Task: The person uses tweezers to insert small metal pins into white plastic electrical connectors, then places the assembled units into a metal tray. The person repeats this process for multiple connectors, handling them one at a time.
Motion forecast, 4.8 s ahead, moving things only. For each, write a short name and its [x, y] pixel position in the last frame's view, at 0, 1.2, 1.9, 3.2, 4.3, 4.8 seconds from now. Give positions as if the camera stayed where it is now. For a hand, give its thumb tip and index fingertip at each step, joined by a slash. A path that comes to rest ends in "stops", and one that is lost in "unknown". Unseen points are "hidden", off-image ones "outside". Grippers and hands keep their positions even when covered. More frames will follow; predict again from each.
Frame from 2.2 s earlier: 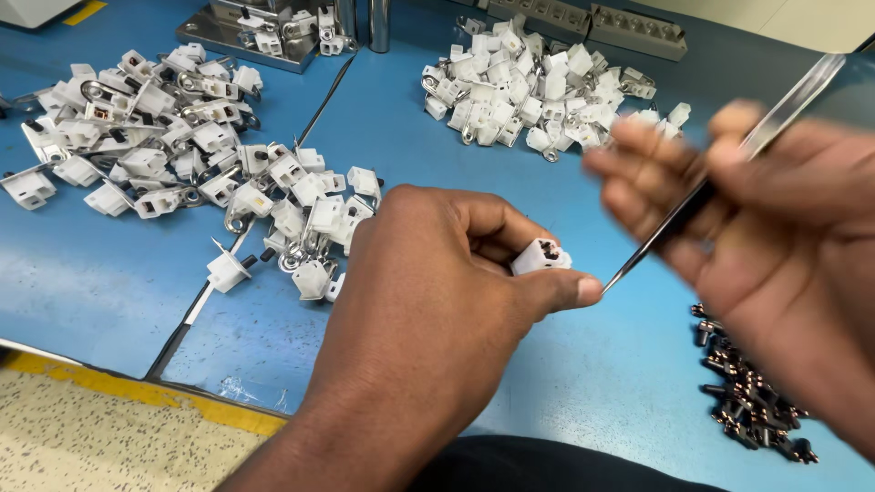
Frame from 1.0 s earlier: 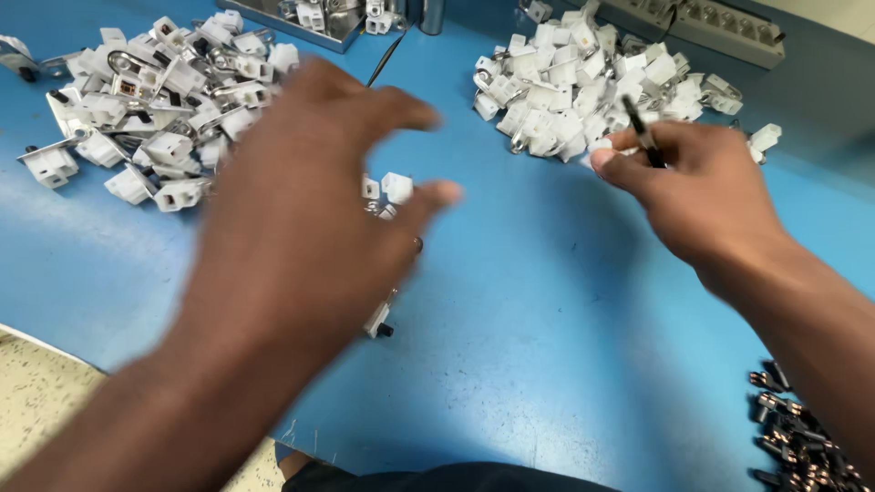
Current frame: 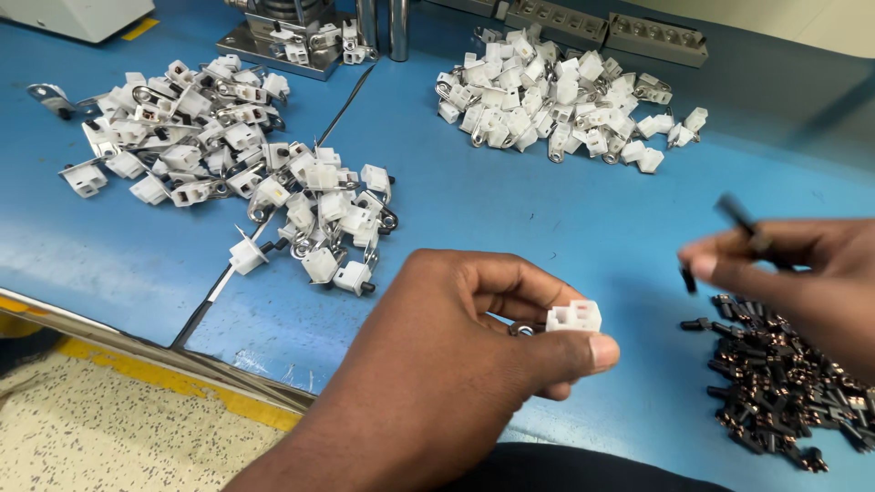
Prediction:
metal tweezers: [748, 228] [685, 133] [665, 138] [734, 311] [714, 145] [640, 128]
white plastic connector: [571, 320] [547, 247] [506, 256] hidden hidden hidden
white plastic connector: hidden hidden hidden [540, 308] [568, 273] [527, 263]
small black and copper pin: [688, 277] [567, 237] hidden hidden hidden hidden
small black and copper pin: hidden hidden hidden [694, 331] [572, 264] hidden
left hand: [599, 350]/[573, 349] [557, 283]/[531, 286] [502, 282]/[489, 273] [562, 334]/[554, 322] [591, 302]/[569, 302] [548, 286]/[536, 287]
right hand: [693, 261]/[688, 252] [730, 65]/[691, 64] [697, 92]/[674, 85] [699, 343]/[706, 324] [728, 132]/[711, 122] [634, 181]/[614, 168]

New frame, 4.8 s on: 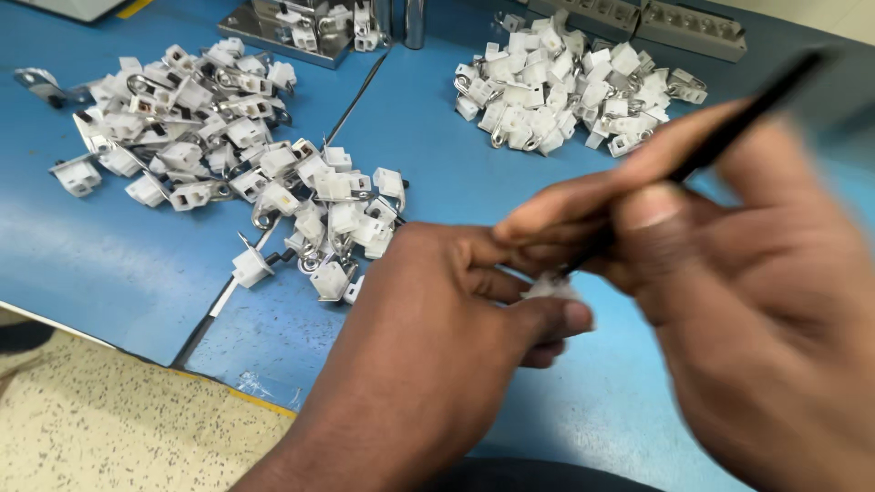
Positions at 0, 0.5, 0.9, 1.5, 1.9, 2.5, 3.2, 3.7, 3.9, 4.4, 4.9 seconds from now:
metal tweezers: [697, 153] [537, 98] [674, 272] [834, 237] [803, 257] [747, 227] [650, 220] [637, 218] [675, 237] [716, 131] [674, 116]
white plastic connector: [550, 288] [305, 155] hidden hidden hidden hidden hidden hidden hidden hidden hidden
white plastic connector: hidden [518, 127] [542, 276] [543, 313] [559, 317] [569, 285] [517, 251] [525, 246] [530, 251] [550, 254] [552, 216]
small black and copper pin: hidden hidden hidden hidden [748, 289] [659, 252] [538, 241] [546, 242] [550, 242] [575, 245] [571, 202]
left hand: [573, 317]/[558, 313] [354, 166]/[317, 139] [563, 297]/[546, 307] [582, 328]/[552, 344] [602, 339]/[571, 339] [607, 299]/[584, 293] [544, 264]/[520, 263] [562, 259]/[538, 256] [562, 270]/[541, 261] [573, 278]/[556, 280] [578, 238]/[559, 242]
right hand: [685, 214]/[660, 196] [512, 132]/[545, 131] [646, 298]/[665, 328] [770, 273]/[777, 266] [755, 292]/[767, 286] [723, 247]/[680, 250] [581, 236]/[588, 238] [599, 235]/[587, 255] [702, 168]/[661, 168] [782, 48]/[757, 26] outside/[624, 52]

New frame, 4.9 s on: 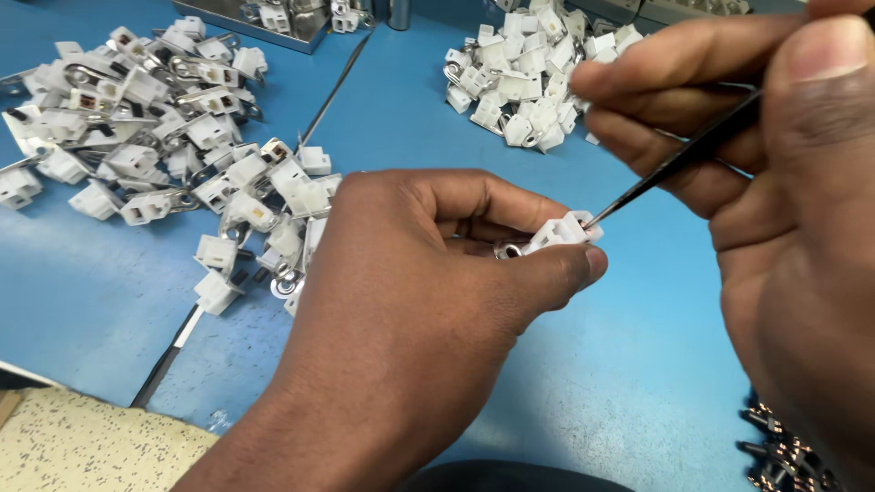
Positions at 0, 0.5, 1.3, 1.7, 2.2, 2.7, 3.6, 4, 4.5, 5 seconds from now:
metal tweezers: [718, 134] [658, 106] [815, 314] [833, 258] [791, 280] [791, 220] [817, 148] [819, 144] [544, 115] [763, 275]
white plastic connector: [561, 234] [470, 237] hidden hidden hidden hidden hidden hidden hidden hidden
white plastic connector: hidden hidden [585, 353] [638, 338] [597, 285] [572, 287] [563, 293] [570, 298] [262, 144] hidden
white plastic connector: hidden hidden hidden hidden hidden hidden hidden hidden [545, 127] [561, 335]
small black and copper pin: hidden hidden hidden [709, 274] [625, 258] [593, 281] [594, 292] hidden hidden hidden
left hand: [590, 263]/[567, 262] [484, 240]/[481, 217] [579, 372]/[562, 365] [669, 377]/[642, 356] [636, 332]/[612, 322] [598, 333]/[571, 311] [591, 336]/[554, 310] [608, 333]/[556, 307] [298, 160]/[273, 110] [605, 374]/[567, 359]
right hand: outside/[655, 50] [655, 73]/[625, 60] [730, 328]/[750, 321] [721, 267]/[705, 251] [657, 276]/[658, 238] [811, 171]/[767, 141] [767, 158]/[752, 130] [743, 132]/[723, 100] [546, 143]/[556, 111] [725, 337]/[730, 335]

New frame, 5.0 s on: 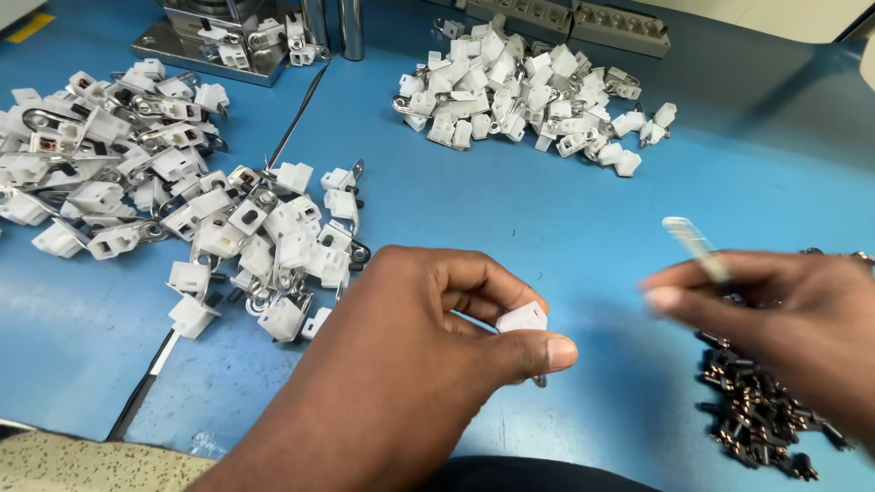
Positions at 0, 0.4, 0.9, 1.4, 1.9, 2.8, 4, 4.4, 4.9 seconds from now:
metal tweezers: [703, 256] [776, 255] [645, 236] [621, 227] [703, 186] [687, 156] [540, 243] stops
white plastic connector: [522, 321] [568, 330] [537, 298] [544, 309] [540, 293] [536, 323] [31, 472] outside outside
white plastic connector: hidden hidden hidden hidden hidden hidden hidden [109, 198] outside
small black and copper pin: hidden [709, 274] [583, 290] [575, 291] [552, 276] [546, 302] hidden hidden hidden
left hand: [563, 349]/[532, 344] [601, 366]/[551, 352] [567, 305]/[554, 279] [575, 331]/[569, 301] [591, 321]/[551, 291] [575, 333]/[527, 327] outside/[168, 416] outside outside
right hand: [679, 316]/[684, 314] [714, 292]/[745, 289] [603, 300]/[626, 308] [578, 291]/[626, 311] [703, 156]/[668, 146] [692, 143]/[680, 125] [252, 284]/[251, 248] [126, 210]/[183, 194] outside

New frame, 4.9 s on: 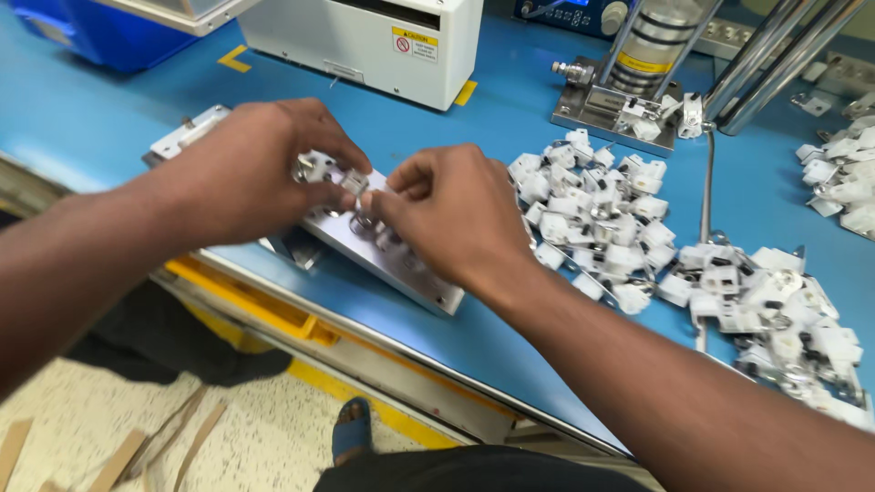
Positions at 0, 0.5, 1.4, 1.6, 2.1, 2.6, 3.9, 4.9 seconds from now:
white plastic connector: [314, 168] [345, 198] stops
white plastic connector: hidden [442, 175] [397, 212] [410, 229] [407, 232] stops
white plastic connector: hidden hidden [518, 218] [516, 211] [513, 243] [437, 243] hidden hidden
white plastic connector: hidden hidden hidden hidden hidden hidden [583, 231] [230, 122]
left hand: [351, 202]/[364, 168] [383, 232]/[403, 198] [430, 238]/[423, 192] [403, 256]/[407, 222] [478, 266]/[486, 206] [447, 275]/[442, 232] [516, 292]/[520, 259] [206, 130]/[220, 90]
right hand: [364, 199]/[388, 194] [432, 178]/[449, 170] [511, 243]/[511, 206] [546, 239]/[551, 222] [542, 252]/[531, 236] [531, 293]/[503, 265] [591, 247]/[589, 227] [220, 137]/[254, 112]

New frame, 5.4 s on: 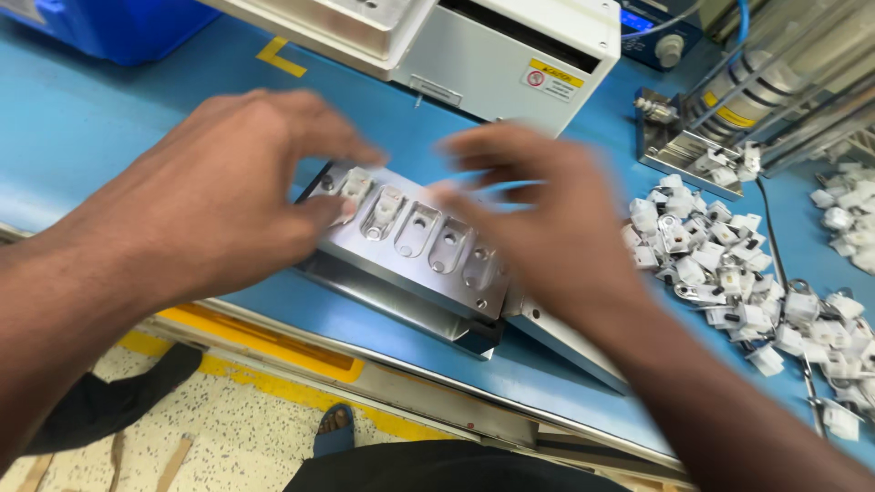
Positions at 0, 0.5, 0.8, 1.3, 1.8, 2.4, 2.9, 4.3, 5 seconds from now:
five-slot metal tray: [567, 342] [567, 342] [567, 342] [567, 342] [567, 342] [567, 342] [560, 306] outside outside
white plastic connector: [592, 313] [592, 313] [592, 313] [592, 313] [592, 313] [592, 313] [592, 313] hidden outside
white plastic connector: hidden [615, 330] [615, 330] [615, 330] [615, 330] [615, 330] [615, 330] hidden outside
white plastic connector: hidden [638, 344] [638, 344] [638, 344] [638, 344] [638, 344] [638, 344] hidden outside
white plastic connector: hidden hidden [633, 236] [411, 218] [421, 217] [417, 225] stops
white plastic connector: hidden hidden [740, 264] [504, 225] [450, 242] stops
white plastic connector: hidden hidden hidden hidden hidden [678, 256] [498, 274] [482, 254] [482, 254]
left hand: [347, 205]/[380, 158] [623, 229]/[640, 214] [590, 243]/[617, 220] [384, 241]/[386, 194] [410, 234]/[427, 187] [745, 322]/[688, 271] [530, 292]/[495, 233] outside outside
right hand: [428, 200]/[442, 158] [738, 211]/[730, 198] [757, 237]/[717, 259] [500, 219]/[491, 216] [473, 230]/[485, 201] [696, 243]/[676, 261] [582, 347]/[588, 247] outside outside

